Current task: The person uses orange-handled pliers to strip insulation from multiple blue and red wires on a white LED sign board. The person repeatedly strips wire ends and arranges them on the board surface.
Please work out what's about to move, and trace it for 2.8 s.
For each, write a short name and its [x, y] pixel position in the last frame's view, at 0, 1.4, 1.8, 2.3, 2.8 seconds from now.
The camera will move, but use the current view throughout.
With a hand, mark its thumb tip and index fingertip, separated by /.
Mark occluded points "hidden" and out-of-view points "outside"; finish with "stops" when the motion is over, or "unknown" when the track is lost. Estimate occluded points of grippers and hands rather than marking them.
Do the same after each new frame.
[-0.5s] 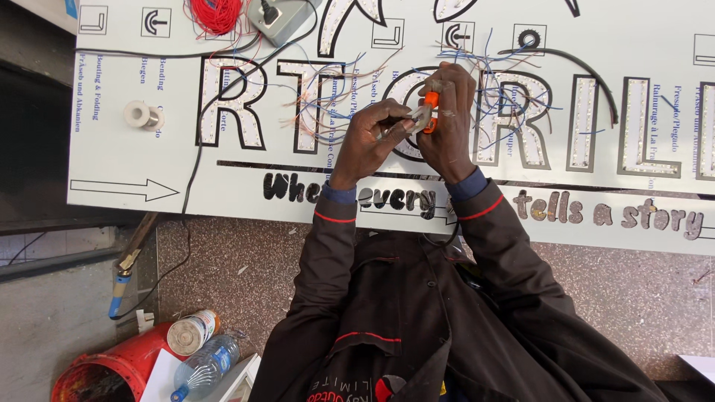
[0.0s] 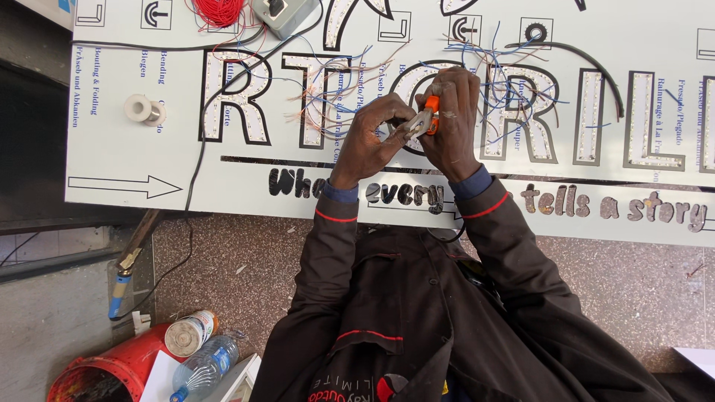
orange-handled pliers: [427, 116] [430, 121] [438, 103] [424, 103] [421, 106]
cable with blue and red wire ends: [407, 123] [390, 144] [414, 114] [408, 115] [403, 118]
left hand: [410, 127]/[416, 125] [325, 83]/[340, 85] [355, 86]/[372, 81] [398, 121]/[401, 128] [387, 126]/[384, 143]
right hand: [409, 108]/[426, 103] [407, 119]/[416, 120] [416, 121]/[420, 91] [412, 131]/[401, 102] [401, 130]/[394, 115]

